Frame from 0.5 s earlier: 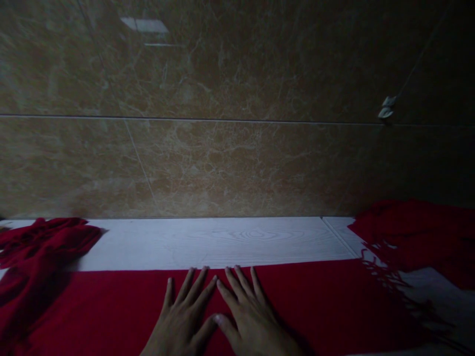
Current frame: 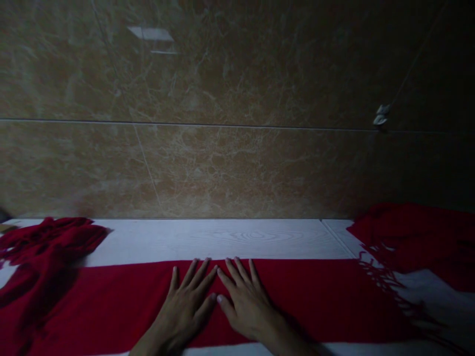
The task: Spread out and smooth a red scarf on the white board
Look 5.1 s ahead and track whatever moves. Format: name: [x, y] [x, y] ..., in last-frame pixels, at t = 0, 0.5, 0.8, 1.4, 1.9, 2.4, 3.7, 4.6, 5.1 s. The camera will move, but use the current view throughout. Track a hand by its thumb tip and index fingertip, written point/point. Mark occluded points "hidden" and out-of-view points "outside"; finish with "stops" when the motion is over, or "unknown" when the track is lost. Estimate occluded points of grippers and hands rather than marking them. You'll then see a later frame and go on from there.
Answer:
red fringed scarf: [221, 302] [221, 278] [220, 278] [221, 279] [224, 283] [230, 281] stops
left hand: [215, 294]/[217, 268] [206, 275]/[209, 252] [207, 275]/[209, 252] unknown
right hand: [216, 297]/[216, 269] [207, 276]/[209, 253] [207, 276]/[209, 253] [245, 271]/[247, 250] [319, 263]/[313, 247] [278, 237]/[275, 227] [283, 238]/[273, 229] [291, 242]/[279, 232] [290, 245]/[278, 235]

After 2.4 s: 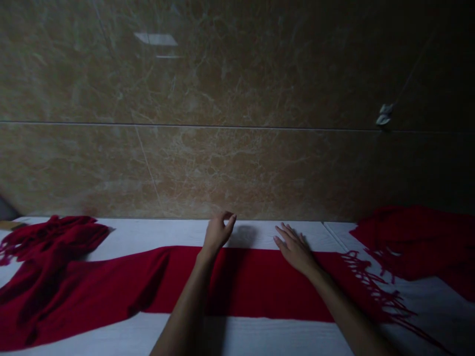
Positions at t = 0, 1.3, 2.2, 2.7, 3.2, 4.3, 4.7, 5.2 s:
left hand: [235, 217]/[234, 218] [240, 239]/[233, 247] stops
right hand: [277, 239]/[275, 229] [283, 240]/[272, 231] [291, 244]/[279, 234] [290, 247]/[277, 237] [288, 249]/[275, 240] [284, 240]/[276, 232] [285, 238]/[279, 231] [284, 237]/[288, 239]

